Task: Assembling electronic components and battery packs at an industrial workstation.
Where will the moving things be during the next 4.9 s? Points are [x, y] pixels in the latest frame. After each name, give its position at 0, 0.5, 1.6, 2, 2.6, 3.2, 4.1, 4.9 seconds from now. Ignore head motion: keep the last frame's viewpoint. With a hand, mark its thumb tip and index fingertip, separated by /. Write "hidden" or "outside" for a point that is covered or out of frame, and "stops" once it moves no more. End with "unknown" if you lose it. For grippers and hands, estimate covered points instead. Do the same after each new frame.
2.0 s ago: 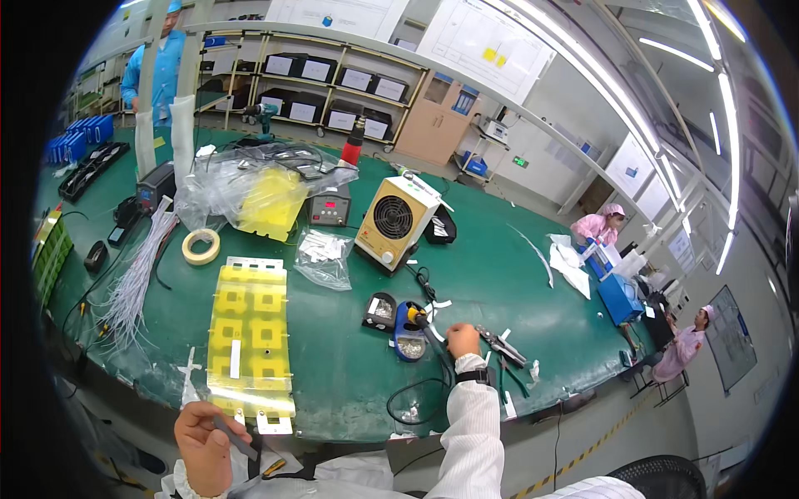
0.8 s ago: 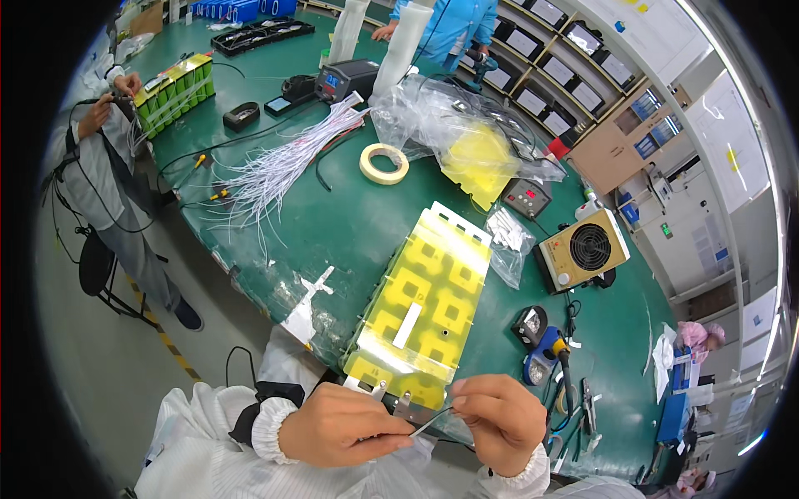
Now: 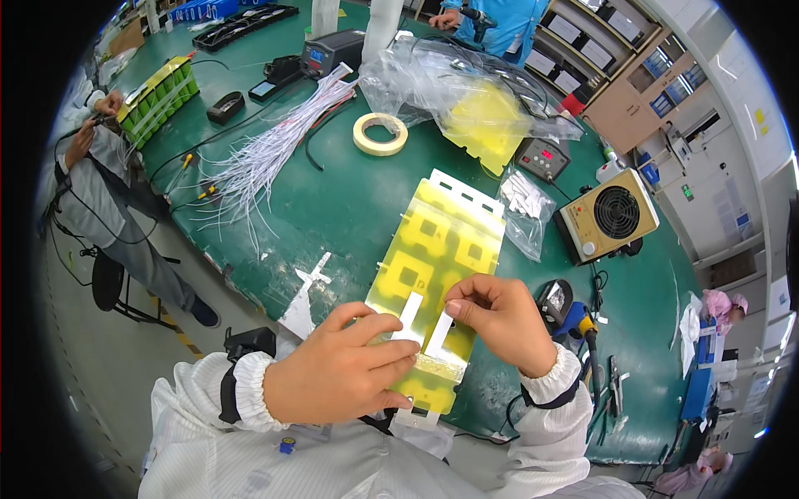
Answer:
left hand: [402, 405]/[404, 365] [374, 369]/[386, 343] [402, 391]/[412, 363] [406, 398]/[426, 360] [405, 402]/[424, 361] [405, 407]/[422, 361] [404, 407]/[422, 363] [393, 310]/[405, 286]

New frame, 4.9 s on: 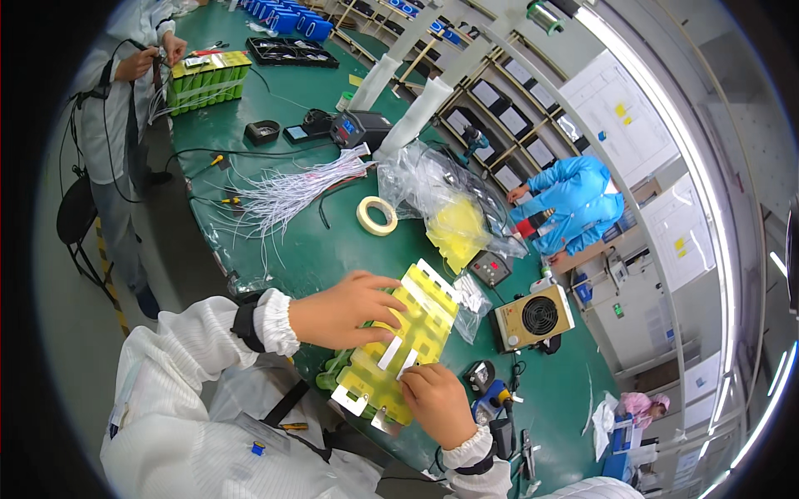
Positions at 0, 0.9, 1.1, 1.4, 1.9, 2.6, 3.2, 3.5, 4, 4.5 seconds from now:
white peel-off backing paper: hidden hidden hidden hidden hidden [601, 430] [539, 445] [541, 441] [542, 407] hidden
left hand: [386, 344]/[395, 330] [304, 314]/[299, 313] [308, 311]/[304, 310] [305, 313]/[301, 313] [306, 313]/[302, 313] [291, 304]/[288, 304] [287, 301]/[284, 300] [290, 302]/[285, 302] [295, 307]/[290, 307] [302, 313]/[298, 311]
right hand: [407, 388]/[406, 381] [402, 380]/[405, 373] [406, 380]/[409, 374] [406, 379]/[406, 372] [403, 387]/[406, 381] [602, 441]/[600, 441] [547, 449]/[548, 443] [555, 443]/[554, 437] [548, 409]/[557, 404] [532, 362]/[536, 356]

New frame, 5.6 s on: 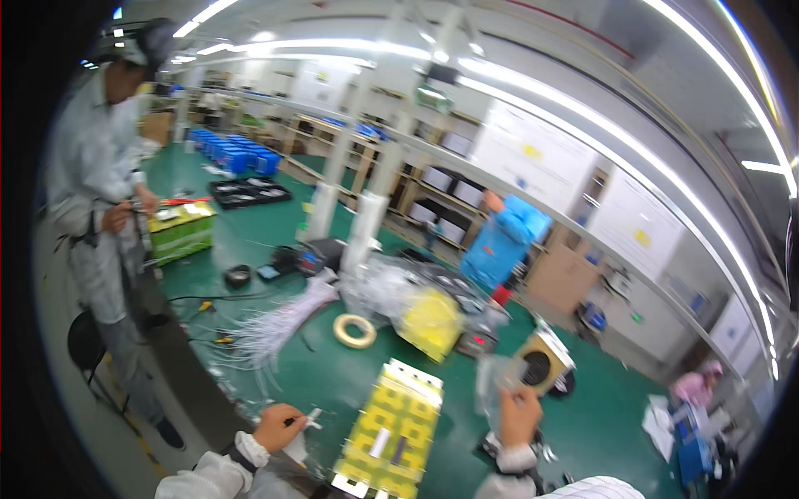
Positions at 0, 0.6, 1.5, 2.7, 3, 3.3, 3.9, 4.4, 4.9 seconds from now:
small clear plastic bag with label: [498, 384] hidden hidden hidden hidden hidden hidden outside outside
left hand: [304, 421]/[302, 420] outside outside outside outside outside outside outside outside
right hand: [504, 392]/[512, 398] outside outside outside outside outside outside outside outside

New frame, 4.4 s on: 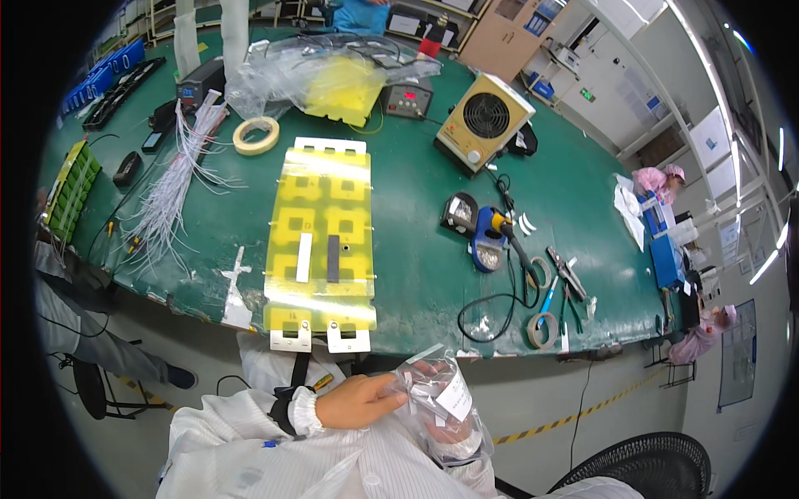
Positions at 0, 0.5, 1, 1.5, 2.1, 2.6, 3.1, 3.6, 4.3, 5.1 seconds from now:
small clear plastic bag with label: [436, 394] [426, 396] [427, 398] [443, 360] [447, 333] [444, 344] [427, 343] [447, 334] [461, 326] [480, 340]
bunch of white-backed adhesive strips: [428, 390] [422, 384] [421, 391] [450, 370] [520, 357] [527, 249] [398, 215] stops
left hand: [402, 401]/[401, 392] [393, 396]/[388, 397] [388, 381]/[386, 392] [396, 363]/[396, 392] [390, 340]/[414, 362] [391, 343]/[410, 367] [390, 342]/[405, 362] [388, 337]/[411, 358] [407, 330]/[400, 371] [471, 416]/[470, 379]
right hand: [455, 396]/[435, 370] [419, 389]/[412, 364] [413, 399]/[415, 373] [440, 373]/[434, 363] [504, 358]/[503, 356] [514, 247]/[509, 246] [411, 208]/[414, 197] [562, 303]/[551, 294] [450, 395]/[464, 374] [476, 401]/[486, 398]

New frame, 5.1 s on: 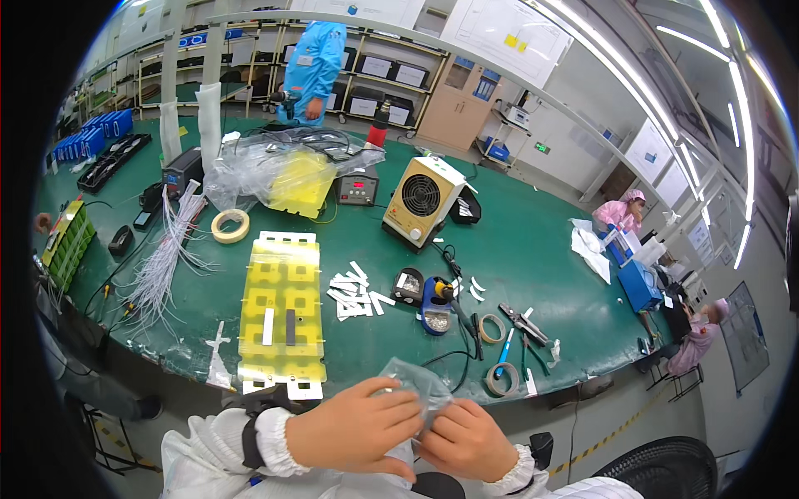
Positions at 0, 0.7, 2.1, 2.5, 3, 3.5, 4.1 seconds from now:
small clear plastic bag with label: [416, 389] [383, 389] [378, 402] stops
bunch of curled white paper scraps: [476, 288] [467, 292] [446, 294] [451, 289] [449, 298] [449, 301] [454, 305]
left hand: [414, 454]/[408, 421] [366, 423]/[383, 393] [356, 426]/[358, 417] [353, 423]/[355, 416] [355, 425]/[356, 416] [360, 429]/[362, 417] [361, 430]/[363, 416]
right hand: [423, 443]/[430, 439] [466, 293]/[470, 284] [444, 299]/[443, 288] [457, 276]/[456, 274] [447, 297]/[443, 284] [447, 314]/[447, 309] [454, 313]/[447, 287]

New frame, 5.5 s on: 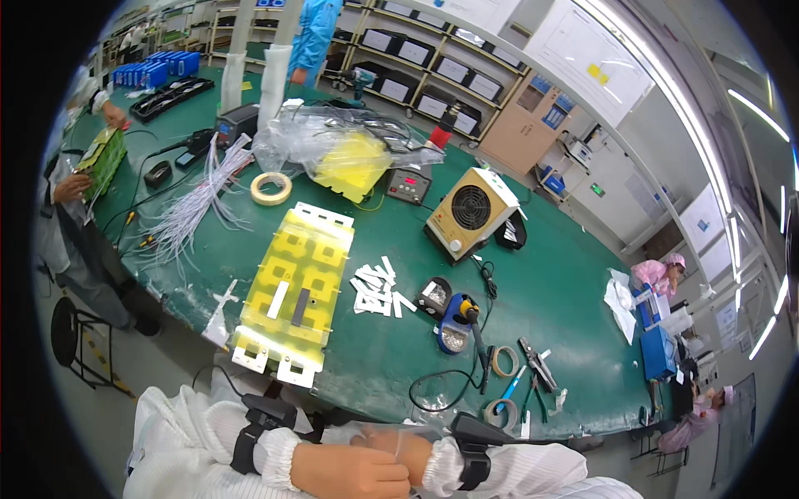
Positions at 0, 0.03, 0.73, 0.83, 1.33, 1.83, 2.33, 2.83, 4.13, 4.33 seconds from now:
small clear plastic bag with label: [381, 439] [377, 438] [376, 434] [373, 425] [371, 419] [441, 349] [434, 211] [407, 236] [411, 203] [414, 210]
left hand: [374, 488]/[393, 482] [373, 491]/[393, 485] [340, 464]/[359, 455] [343, 458]/[357, 452] [358, 465]/[365, 459] [323, 461]/[343, 446] [162, 427]/[161, 421] [212, 300]/[214, 300] [224, 303]/[223, 301] [221, 309]/[220, 308]
right hand: [368, 448]/[365, 439] [360, 447]/[356, 437] [420, 347]/[430, 336] [428, 348]/[428, 342] [388, 469]/[390, 454] [482, 358]/[487, 372] [449, 211]/[449, 225] [411, 238]/[412, 249] [413, 270]/[433, 252] [413, 239]/[440, 239]

